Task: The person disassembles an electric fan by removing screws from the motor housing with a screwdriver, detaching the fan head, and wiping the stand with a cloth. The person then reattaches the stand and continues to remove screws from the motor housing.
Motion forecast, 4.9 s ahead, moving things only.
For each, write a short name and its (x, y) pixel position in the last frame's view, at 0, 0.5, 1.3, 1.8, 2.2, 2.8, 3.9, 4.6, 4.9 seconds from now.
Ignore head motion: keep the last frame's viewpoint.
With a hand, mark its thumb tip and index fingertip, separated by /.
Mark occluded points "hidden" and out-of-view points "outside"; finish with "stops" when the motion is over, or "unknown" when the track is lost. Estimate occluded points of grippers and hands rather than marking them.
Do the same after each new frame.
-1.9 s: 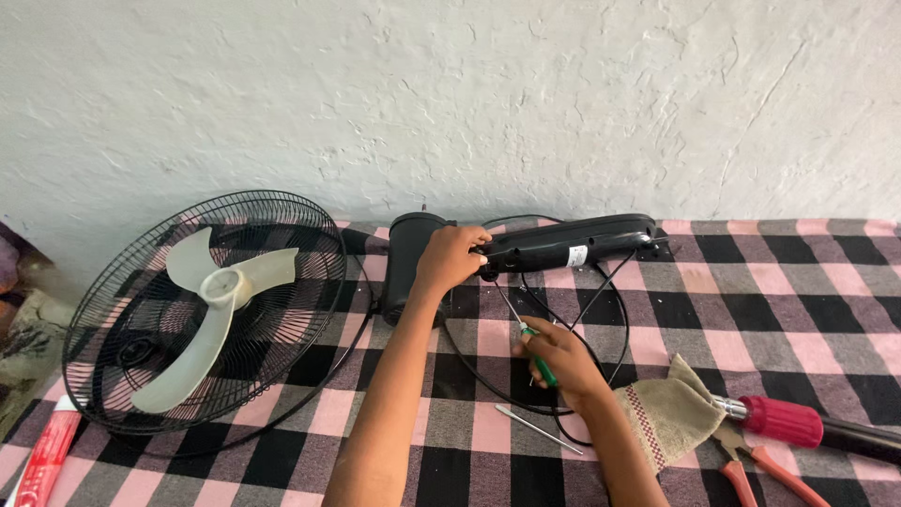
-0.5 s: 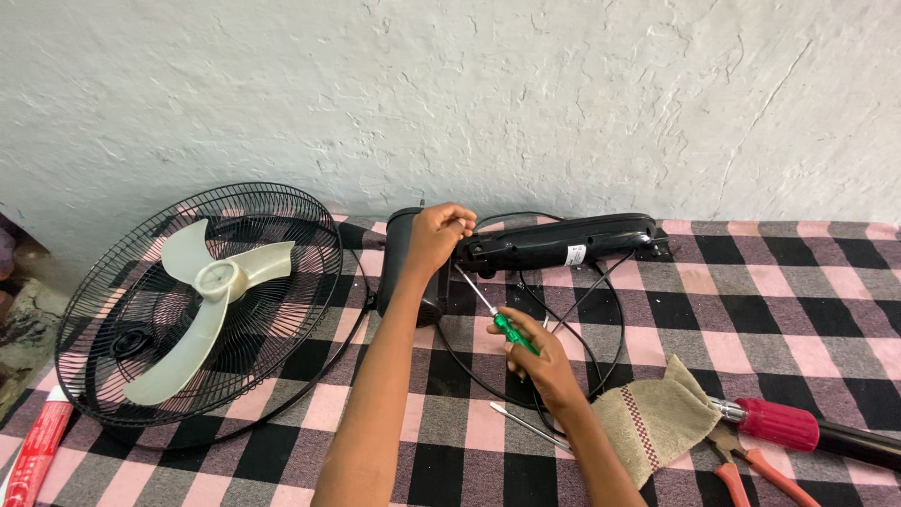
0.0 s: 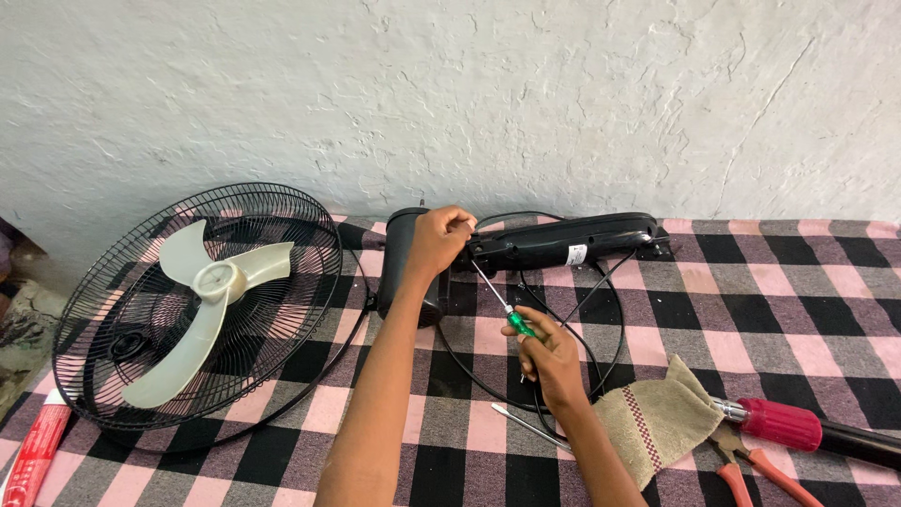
green-handled screwdriver: (511, 313) (501, 312) (505, 309) (513, 301) (530, 279) (551, 282) (531, 280) (507, 295) (584, 281)
left hand: (470, 224)/(472, 221) (473, 227)/(472, 227) (473, 244)/(475, 245) (475, 248)/(471, 250) (474, 245)/(468, 252) (472, 247)/(469, 252) (472, 248)/(469, 252) (471, 247)/(468, 250) (485, 250)/(472, 251)
right hand: (523, 340)/(519, 311) (511, 337)/(509, 309) (515, 345)/(508, 314) (522, 321)/(514, 297) (530, 284)/(542, 276) (577, 277)/(585, 275) (546, 284)/(563, 282) (513, 296)/(528, 289) (608, 274)/(619, 275)

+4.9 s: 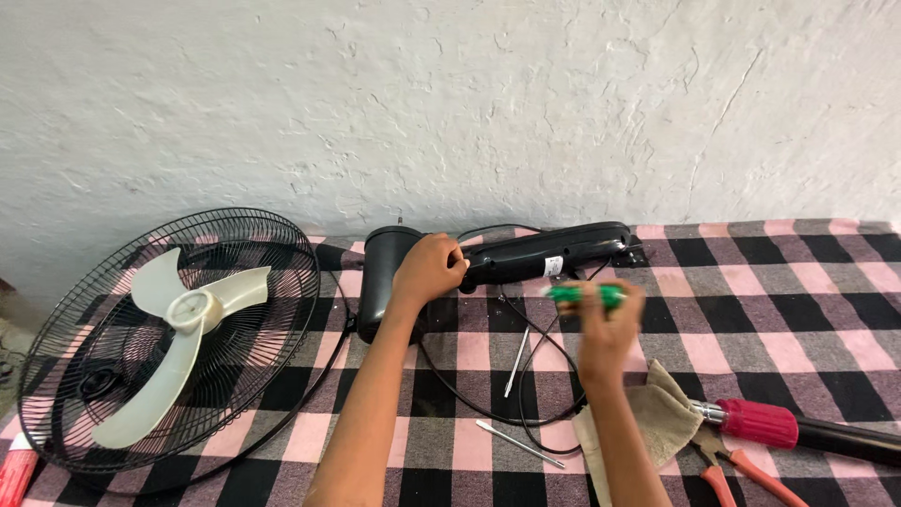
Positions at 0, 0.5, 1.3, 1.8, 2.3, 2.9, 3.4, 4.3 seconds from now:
green-handled screwdriver: (563, 293) (541, 308) (524, 299) (515, 317) (512, 303) (508, 317) (513, 297) (505, 278)
left hand: (466, 265)/(454, 267) (468, 272)/(465, 258) (468, 270)/(466, 256) (466, 271)/(469, 234) (466, 276)/(470, 248) (467, 273)/(471, 247) (472, 274)/(473, 246) (473, 292)/(462, 264)
right hand: (586, 285)/(597, 285) (553, 311)/(569, 307) (523, 314)/(534, 298) (521, 316)/(512, 317) (519, 326)/(522, 303) (510, 316)/(504, 305) (526, 318)/(515, 289) (508, 298)/(500, 291)

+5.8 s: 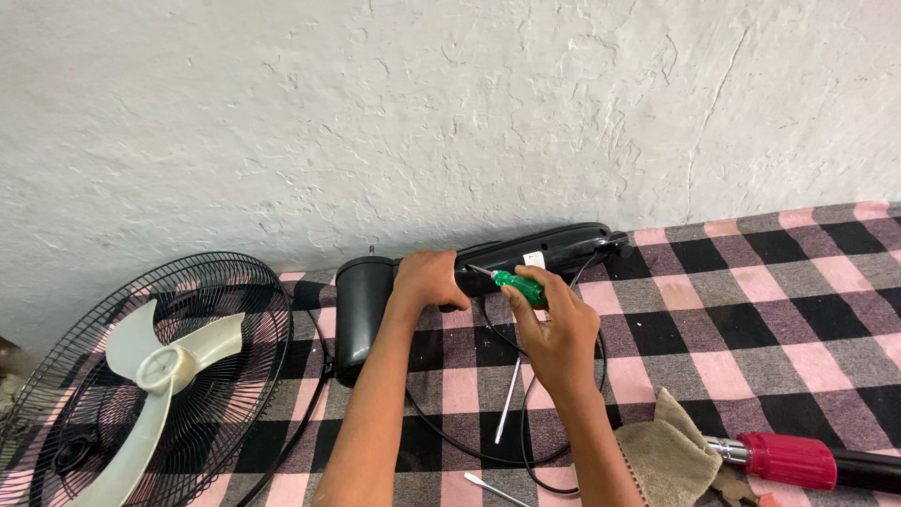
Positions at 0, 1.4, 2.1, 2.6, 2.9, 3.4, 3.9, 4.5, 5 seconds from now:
green-handled screwdriver: (508, 282) (489, 286) (483, 274) (483, 287) (488, 293) (471, 295) (491, 312) (481, 294) (499, 321)
right hand: (506, 289)/(521, 269) (520, 283)/(497, 293) (503, 269)/(500, 293) (494, 287)/(490, 279) (490, 306)/(490, 293) (478, 319)/(483, 298) (481, 304)/(476, 315) (487, 323)/(485, 295) (497, 320)/(494, 305)

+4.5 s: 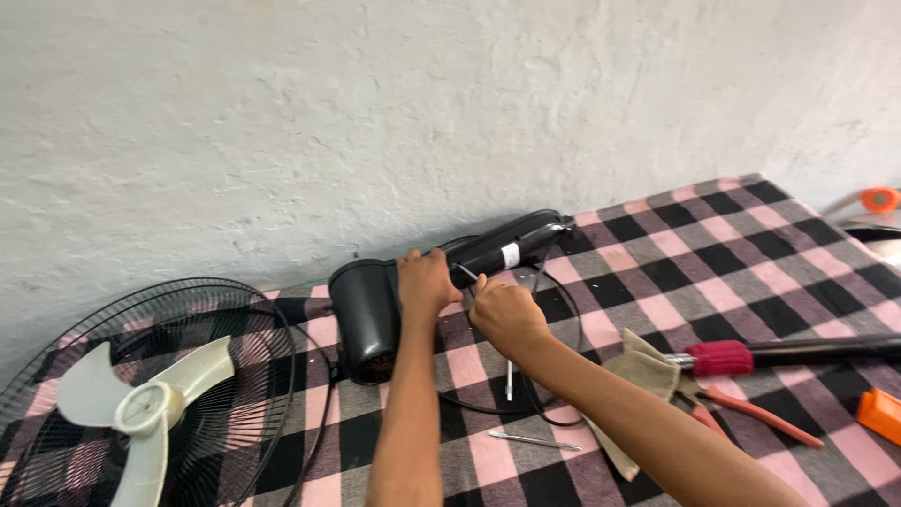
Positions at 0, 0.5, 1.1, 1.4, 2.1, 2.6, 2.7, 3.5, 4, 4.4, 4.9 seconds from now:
green-handled screwdriver: (481, 286) (504, 306) (490, 291) (492, 301) (616, 307) (632, 288) (636, 288) (633, 281) stops
beige cloth with red stripe: (636, 380) (636, 380) (636, 380) (636, 380) (636, 380) (636, 380) (636, 380) (599, 278) (495, 246) (548, 212) (507, 284)
left hand: (454, 294)/(437, 266) (450, 296)/(436, 267) (449, 293)/(436, 266) (454, 294)/(436, 265) (467, 265)/(444, 260) (454, 255)/(443, 269) (454, 257)/(441, 271) (459, 266)/(447, 277) (452, 255)/(435, 263) (450, 251)/(436, 265) (440, 252)/(433, 252)
right hand: (494, 309)/(486, 285) (505, 303)/(495, 292) (505, 310)/(490, 278) (510, 324)/(497, 296) (610, 301)/(608, 298) (605, 304)/(629, 288) (596, 302)/(618, 285) (642, 283)/(642, 273) (449, 278)/(456, 250) (532, 241)/(529, 215) (501, 313)/(485, 294)

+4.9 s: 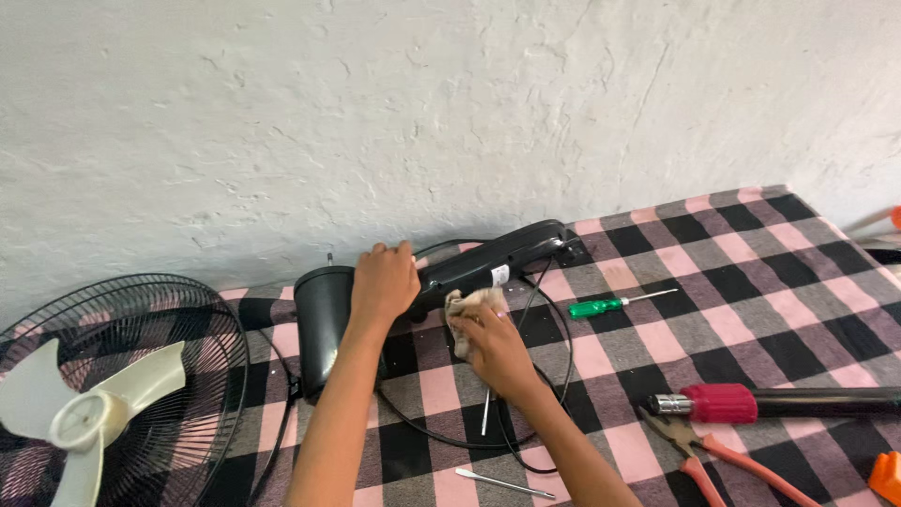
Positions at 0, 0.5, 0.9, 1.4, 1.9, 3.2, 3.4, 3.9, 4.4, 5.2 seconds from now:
beige cloth with red stripe: (474, 313) (480, 342) (478, 345) (473, 367) (483, 397) (589, 361) (596, 373) (583, 408) (578, 433) outside
black fan motor housing with control column: (436, 284) (434, 287) (435, 290) (451, 329) (447, 345) (456, 355) (457, 364) (461, 359) (464, 385) (459, 358)
left hand: (411, 261)/(403, 259) (364, 298)/(292, 269) (346, 301)/(294, 284) (397, 385)/(313, 370) (400, 436)/(311, 424) (368, 434)/(282, 416) (361, 445)/(279, 409) (363, 439)/(279, 410) (344, 449)/(261, 399) (345, 444)/(256, 413)
right hand: (472, 336)/(454, 315) (483, 344)/(480, 326) (477, 342)/(475, 327) (477, 344)/(477, 333) (487, 369)/(495, 339) (516, 286)/(548, 291) (558, 311)/(560, 303) (601, 362)/(646, 320) (575, 400)/(580, 395) (615, 356)/(613, 348)

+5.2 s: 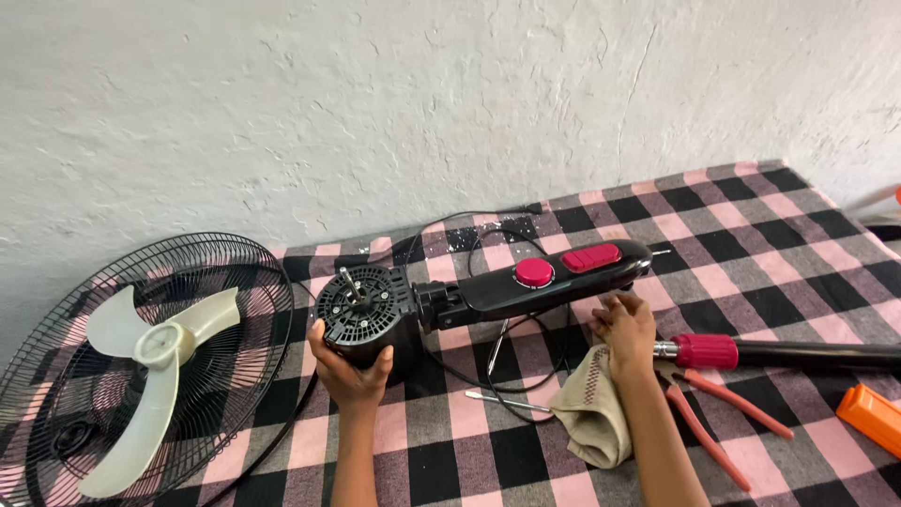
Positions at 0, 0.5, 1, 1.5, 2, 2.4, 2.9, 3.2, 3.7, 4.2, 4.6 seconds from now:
beige cloth with red stripe: (594, 408) (594, 408) (594, 408) (594, 408) (593, 380) (593, 401) (617, 371) (653, 374) (674, 352) (782, 324) (659, 359)
black stand pole with pink collar: (797, 355) (797, 355) (797, 355) (797, 355) (830, 364) (727, 342) (653, 349) (638, 341) (639, 331) (630, 342) (637, 334)
left hand: (388, 347)/(319, 320) (388, 352)/(320, 322) (385, 354)/(315, 324) (552, 355)/(543, 350) (715, 386)/(669, 347) (615, 356)/(586, 345) (551, 388)/(539, 373) (560, 391)/(536, 363) (561, 374)/(534, 350) (570, 386)/(543, 356) (566, 385)/(537, 382)
right hand: (616, 302)/(615, 296) (632, 298)/(628, 285) (621, 303)/(620, 286) (601, 316)/(630, 300) (545, 415)/(562, 380) (585, 403)/(584, 380) (556, 356)/(558, 342) (644, 321)/(646, 328) (597, 339)/(595, 326) (754, 283)/(753, 270) (590, 391)/(585, 350)

